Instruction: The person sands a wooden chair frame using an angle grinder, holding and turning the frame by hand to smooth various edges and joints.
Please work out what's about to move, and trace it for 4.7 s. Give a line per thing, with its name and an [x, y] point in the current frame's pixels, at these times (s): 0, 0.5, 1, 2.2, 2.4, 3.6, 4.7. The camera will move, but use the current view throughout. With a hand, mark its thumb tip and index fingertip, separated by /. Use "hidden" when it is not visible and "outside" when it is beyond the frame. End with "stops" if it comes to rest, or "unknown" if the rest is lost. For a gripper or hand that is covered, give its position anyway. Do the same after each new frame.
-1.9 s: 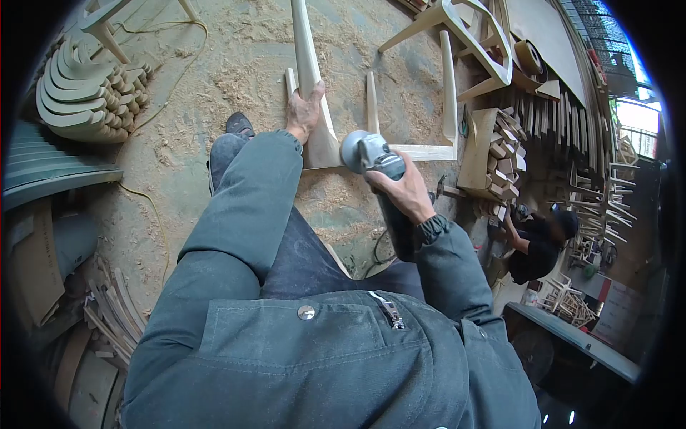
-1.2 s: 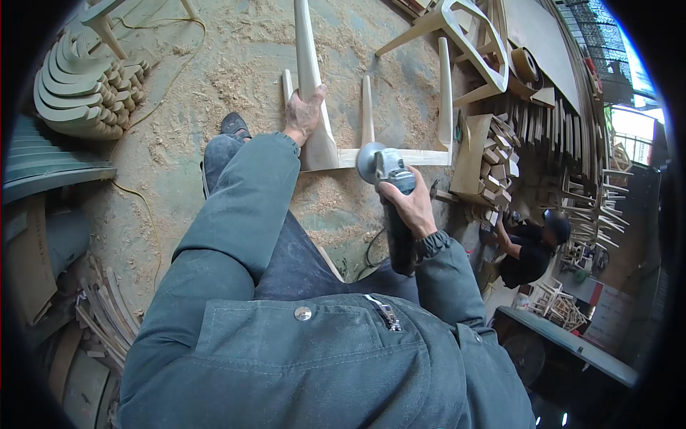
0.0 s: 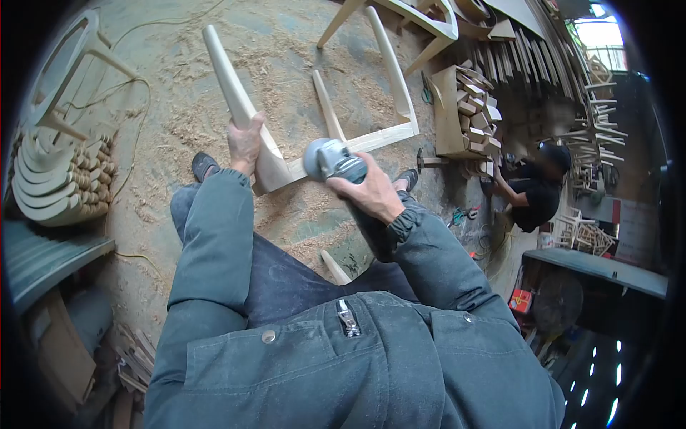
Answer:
pale wooden chair frame: [359, 144] [327, 158] [343, 151] [358, 144] [345, 151] [352, 144] [359, 141]
teal and silver angle grinder: [354, 184] [380, 177] [407, 177] [366, 175] [412, 165] [364, 180] [377, 180]
right hand: [332, 184]/[356, 157] [363, 171]/[377, 150] [400, 156]/[408, 154] [352, 169]/[370, 148] [402, 155]/[415, 151] [349, 180]/[367, 156] [361, 178]/[383, 161]

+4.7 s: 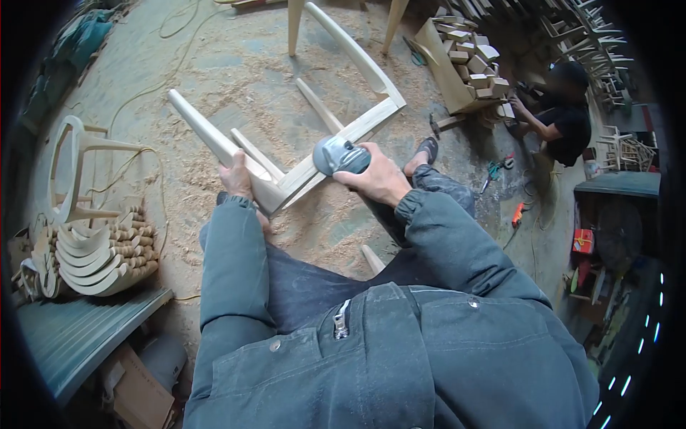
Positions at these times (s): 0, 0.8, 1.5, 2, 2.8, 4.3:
pale wooden chair frame: [345, 135] [348, 134] [320, 159] [330, 153] [336, 148] [342, 137]
teal and silver angle grinder: [361, 172] [353, 168] [370, 160] [411, 135] [421, 124] [339, 176]
right hand: [340, 177]/[364, 150] [333, 177]/[350, 146] [349, 163]/[365, 138] [393, 122]/[406, 118] [405, 111]/[413, 111] [314, 181]/[334, 148]

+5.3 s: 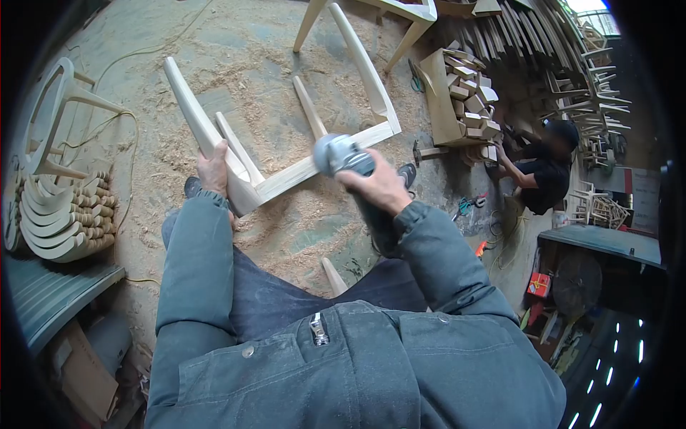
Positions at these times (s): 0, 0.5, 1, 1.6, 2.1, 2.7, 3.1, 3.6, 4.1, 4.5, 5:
pale wooden chair frame: [309, 167] [319, 160] [313, 161] [305, 167] [273, 185] [282, 181] [306, 165] [327, 157] [324, 160] [325, 159] [352, 146]
teal and silver angle grinder: [362, 179] [413, 165] [307, 204] [302, 211] [319, 207] [328, 216] [313, 216] [309, 212] [401, 166] [429, 166] [428, 198]
left hand: [223, 141]/[215, 139] [223, 139]/[217, 137] [218, 137]/[215, 137] [210, 139]/[222, 140] [209, 137]/[228, 143] [217, 138]/[218, 136] [225, 138]/[215, 134] [224, 140]/[211, 131] [223, 142]/[214, 137] [221, 144]/[212, 140] [328, 176]/[328, 140]
right hand: [342, 177]/[362, 153] [405, 147]/[410, 143] [284, 213]/[304, 172] [279, 223]/[297, 174] [301, 222]/[313, 175] [302, 217]/[326, 185] [291, 228]/[308, 184] [288, 220]/[310, 180] [385, 151]/[396, 146] [426, 140]/[426, 142] [450, 179]/[428, 178]

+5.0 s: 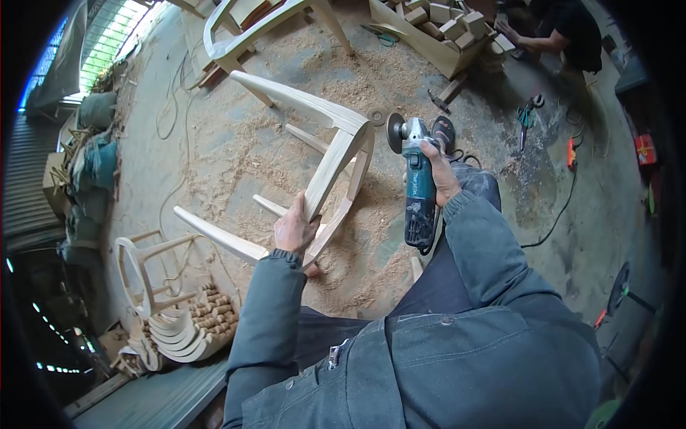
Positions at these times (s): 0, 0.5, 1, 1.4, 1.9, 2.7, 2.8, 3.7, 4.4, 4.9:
pale wooden chair frame: [325, 177] [277, 221] [275, 218] [275, 219] [274, 220] [257, 236] [260, 232] [289, 262] [265, 265] [270, 266]
teal and silver angle grinder: [419, 177] [413, 189] [358, 206] [350, 202] [329, 162] [402, 208] [403, 210] [375, 250] [335, 248] [325, 265]
left hand: [321, 218]/[300, 190] [253, 258]/[243, 242] [275, 226]/[260, 223] [272, 227]/[260, 223] [271, 226]/[259, 222] [236, 249]/[232, 262] [229, 255]/[240, 261] [235, 249]/[247, 244] [216, 244]/[223, 241] [221, 252]/[236, 244]
right hand: [425, 141]/[411, 153] [408, 158]/[403, 166] [339, 214]/[345, 172] [331, 208]/[338, 170] [300, 166]/[312, 138] [402, 168]/[389, 185] [403, 171]/[389, 187] [363, 223]/[368, 215] [310, 250]/[322, 204] [305, 278]/[317, 240]

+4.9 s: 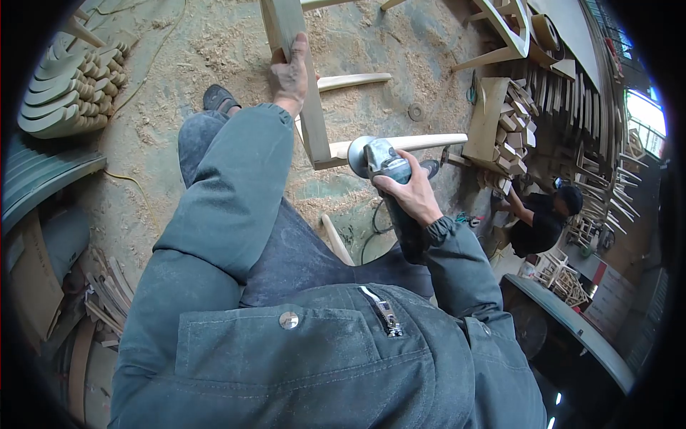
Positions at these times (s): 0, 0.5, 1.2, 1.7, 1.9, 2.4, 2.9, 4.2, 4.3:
teal and silver angle grinder: [397, 188] [382, 172] [388, 167] [390, 167] [382, 169] [381, 168] [384, 168] [390, 172] [387, 173]
left hand: [302, 36]/[299, 48] [302, 32]/[301, 45] [304, 31]/[302, 43] [296, 34]/[299, 46] [290, 34]/[300, 46] stops
right hand: [376, 179]/[393, 156] [362, 167]/[385, 142] [368, 164]/[389, 136] [371, 163]/[391, 136] [365, 167]/[384, 138] [364, 167]/[382, 139] [367, 166]/[384, 138] [371, 173]/[393, 142] [369, 169]/[390, 141]

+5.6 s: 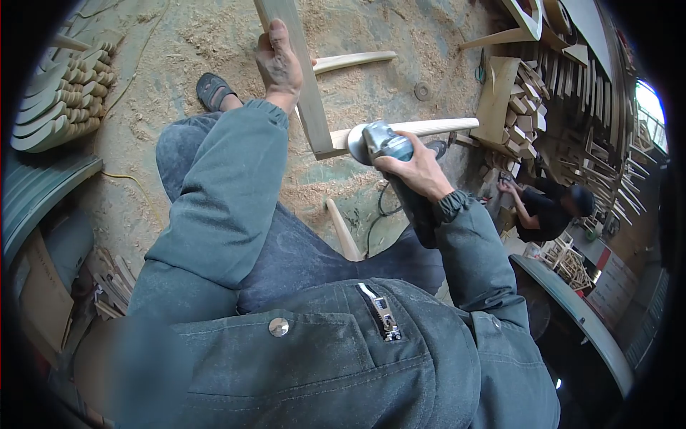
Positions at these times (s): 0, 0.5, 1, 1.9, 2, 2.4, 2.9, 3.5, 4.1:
teal and silver angle grinder: [399, 166] [386, 163] [387, 156] [392, 153] [386, 149] [386, 149] [388, 155] [396, 160] [389, 159]
right hand: [380, 163]/[395, 134] [365, 163]/[388, 131] [365, 155]/[385, 126] [371, 149]/[390, 125] [364, 147]/[382, 120] [364, 147]/[383, 121] [367, 151]/[389, 124] [375, 156]/[399, 128] [369, 154]/[390, 126]

